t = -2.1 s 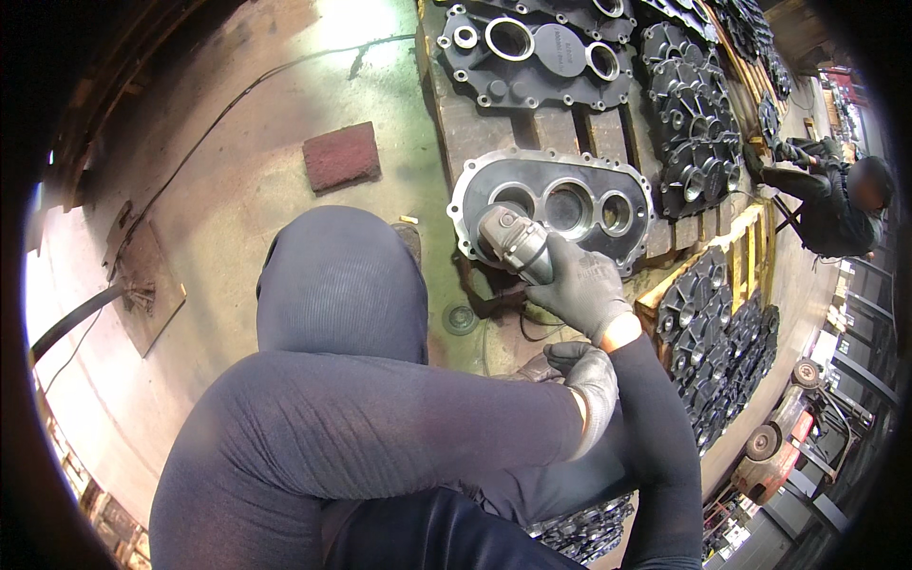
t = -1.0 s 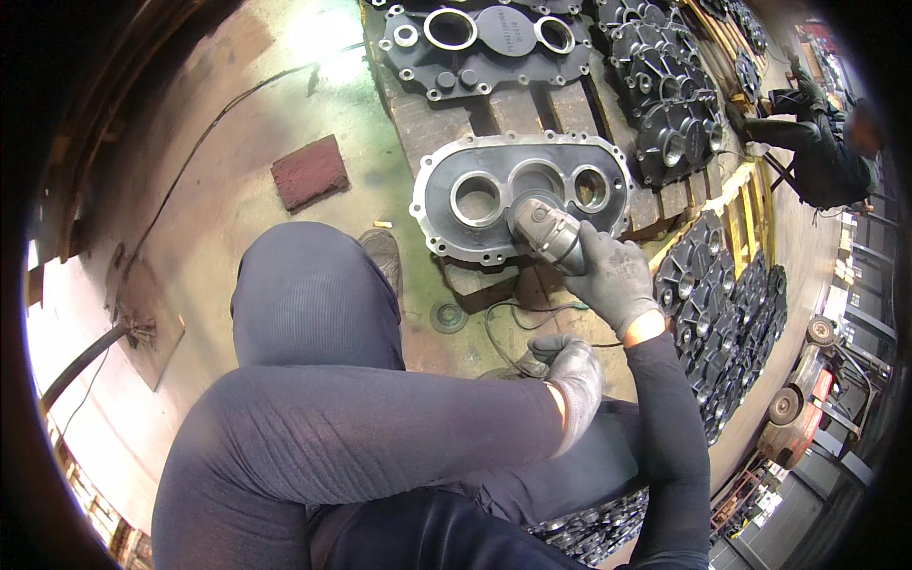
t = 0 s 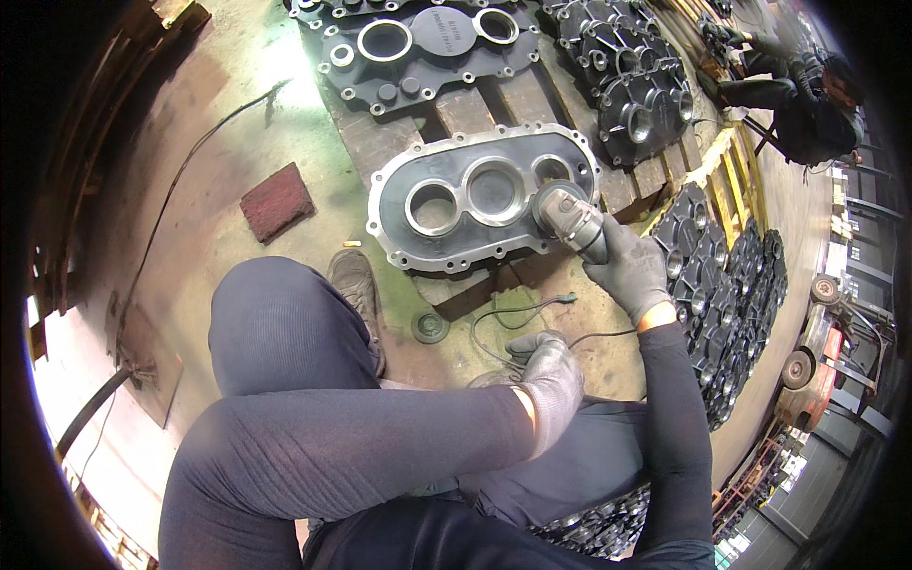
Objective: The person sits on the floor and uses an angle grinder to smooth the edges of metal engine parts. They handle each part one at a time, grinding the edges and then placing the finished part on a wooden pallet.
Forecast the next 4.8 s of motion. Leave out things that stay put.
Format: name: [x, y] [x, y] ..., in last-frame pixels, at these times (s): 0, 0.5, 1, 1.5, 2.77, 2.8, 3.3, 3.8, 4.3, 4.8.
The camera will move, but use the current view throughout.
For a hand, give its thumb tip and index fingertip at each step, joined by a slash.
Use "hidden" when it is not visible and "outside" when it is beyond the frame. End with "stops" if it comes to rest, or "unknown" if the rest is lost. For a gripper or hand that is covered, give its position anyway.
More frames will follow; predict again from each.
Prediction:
angle grinder: [589, 237] [586, 240] [596, 237] [622, 224] [573, 265] [588, 258] [585, 250] [643, 242] [621, 249] [617, 217]
left hand: [534, 402]/[533, 384] [540, 397]/[535, 381] [533, 396]/[533, 386] [536, 389]/[533, 378] [511, 405]/[520, 390] [510, 405]/[519, 390] [514, 407]/[523, 391] [522, 397]/[526, 386] stops
right hand: [591, 262]/[604, 225] [588, 263]/[597, 222] [596, 260]/[612, 226] [606, 245]/[628, 223] [564, 254]/[570, 244] [568, 253]/[582, 237] [580, 271]/[606, 228] [621, 255]/[650, 241] [603, 260]/[629, 255] [599, 226]/[627, 221]

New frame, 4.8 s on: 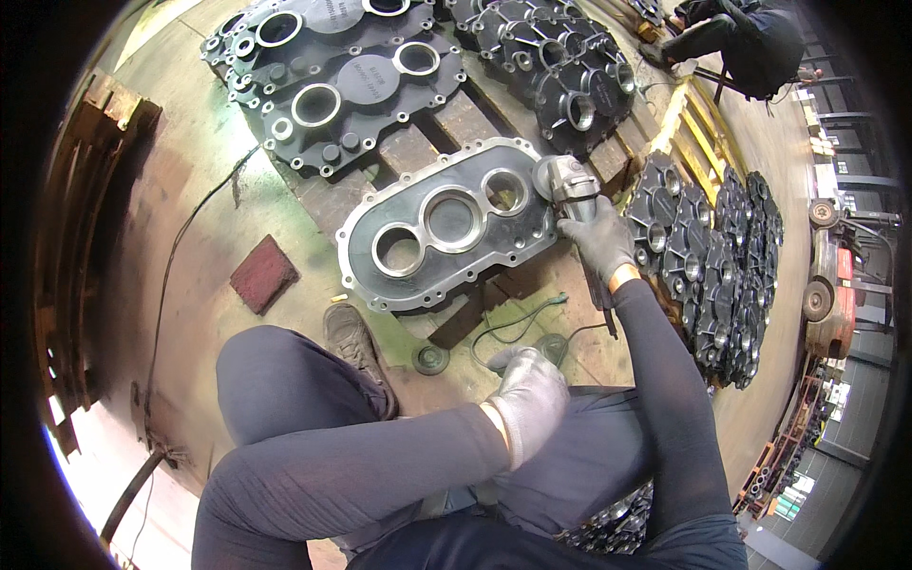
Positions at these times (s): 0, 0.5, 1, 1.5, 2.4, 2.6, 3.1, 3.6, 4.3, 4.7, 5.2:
angle grinder: [580, 209] [547, 186] [505, 197] [451, 213] [421, 296] [428, 316] [470, 330] [517, 306] [557, 299] [576, 274] [581, 229]
left hand: [524, 406]/[526, 392] [528, 406]/[528, 392] [535, 412]/[533, 394] [537, 433]/[533, 415] [581, 426]/[589, 418] [580, 436]/[585, 426] [559, 438]/[559, 427] [562, 435]/[564, 427] [559, 425]/[554, 422] [552, 428]/[547, 421] [557, 417]/[553, 414]
right hand: [563, 224]/[592, 211] [529, 200]/[556, 178] [493, 223]/[518, 192] [443, 243]/[462, 198] [421, 329]/[424, 276] [432, 349]/[436, 298] [473, 363]/[484, 318] [510, 336]/[530, 299] [546, 324]/[566, 293] [564, 299]/[586, 270] [568, 249]/[593, 228]

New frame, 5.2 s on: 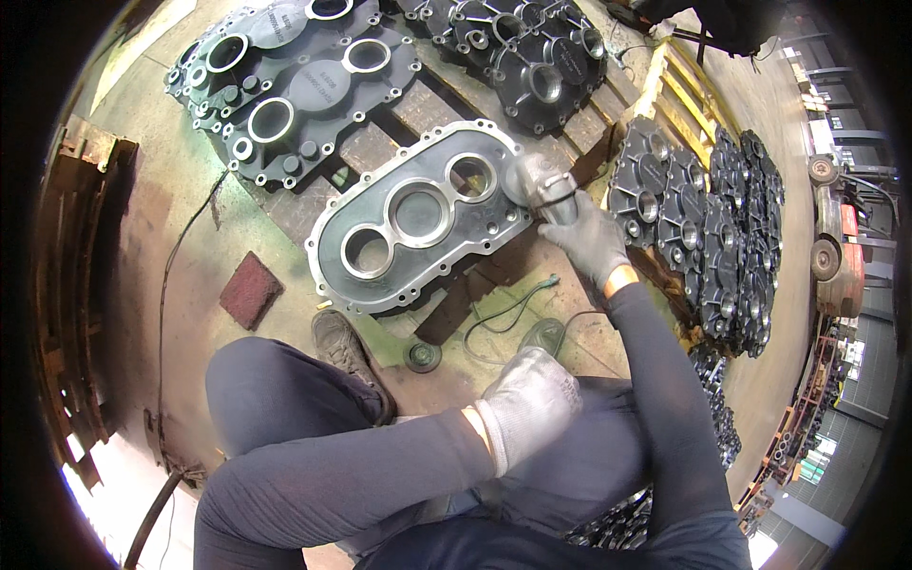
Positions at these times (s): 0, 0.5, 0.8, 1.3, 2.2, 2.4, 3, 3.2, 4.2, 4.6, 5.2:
angle grinder: [557, 204] [678, 252] [684, 284] [592, 290] [549, 250] [557, 251] [574, 246] [567, 253] [549, 231] [563, 255] [563, 210]
left hand: [544, 410]/[541, 406] [503, 337]/[499, 330] [448, 287]/[445, 270] [486, 366]/[480, 363] [493, 374]/[497, 357] [489, 374]/[492, 355] [499, 386]/[499, 375] [502, 375]/[497, 364] [479, 370]/[476, 345] [493, 379]/[489, 362] [494, 378]/[493, 362]
right hand: [544, 226]/[571, 201] [687, 221]/[672, 223] [698, 261]/[672, 251] [576, 267]/[576, 261] [551, 216]/[541, 224] [557, 219]/[549, 226] [567, 213]/[558, 223] [564, 219]/[554, 228] [550, 196]/[545, 204] [552, 225]/[554, 230] [546, 174]/[544, 191]

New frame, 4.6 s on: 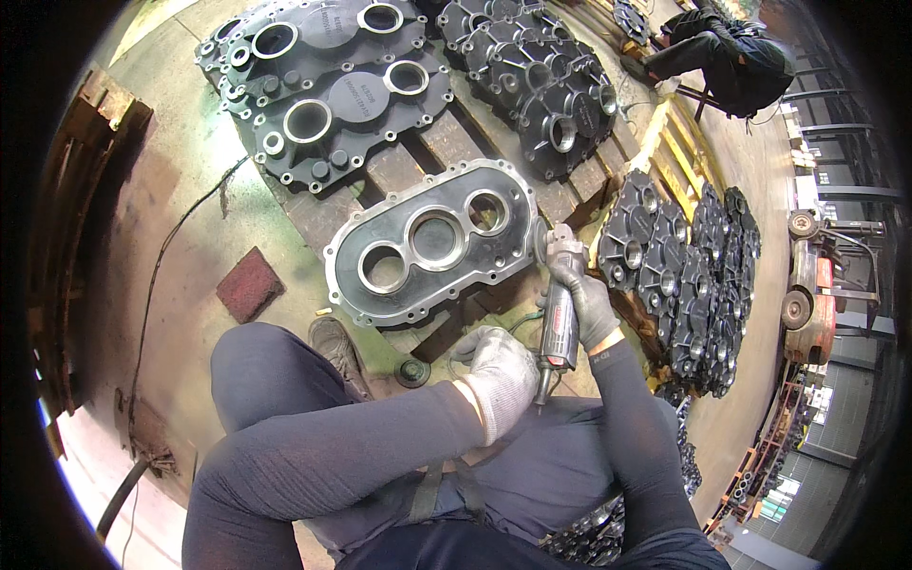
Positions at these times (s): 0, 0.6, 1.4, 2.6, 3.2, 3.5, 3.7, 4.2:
angle grinder: [560, 294] [565, 254] [542, 206] [434, 213] [413, 229] [383, 253] [366, 267] [375, 324]
left hand: [493, 397]/[489, 382] [494, 397]/[493, 382] [505, 386]/[501, 381] [495, 417]/[502, 385] [491, 419]/[498, 391] [491, 422]/[495, 398] [491, 431]/[495, 407] [481, 456]/[481, 435]
right hand: [555, 266]/[554, 271] [556, 222]/[549, 235] [500, 180]/[517, 180] [395, 218]/[421, 201] [371, 247]/[404, 206] [354, 273]/[381, 226] [347, 292]/[367, 239] [394, 336]/[387, 309]

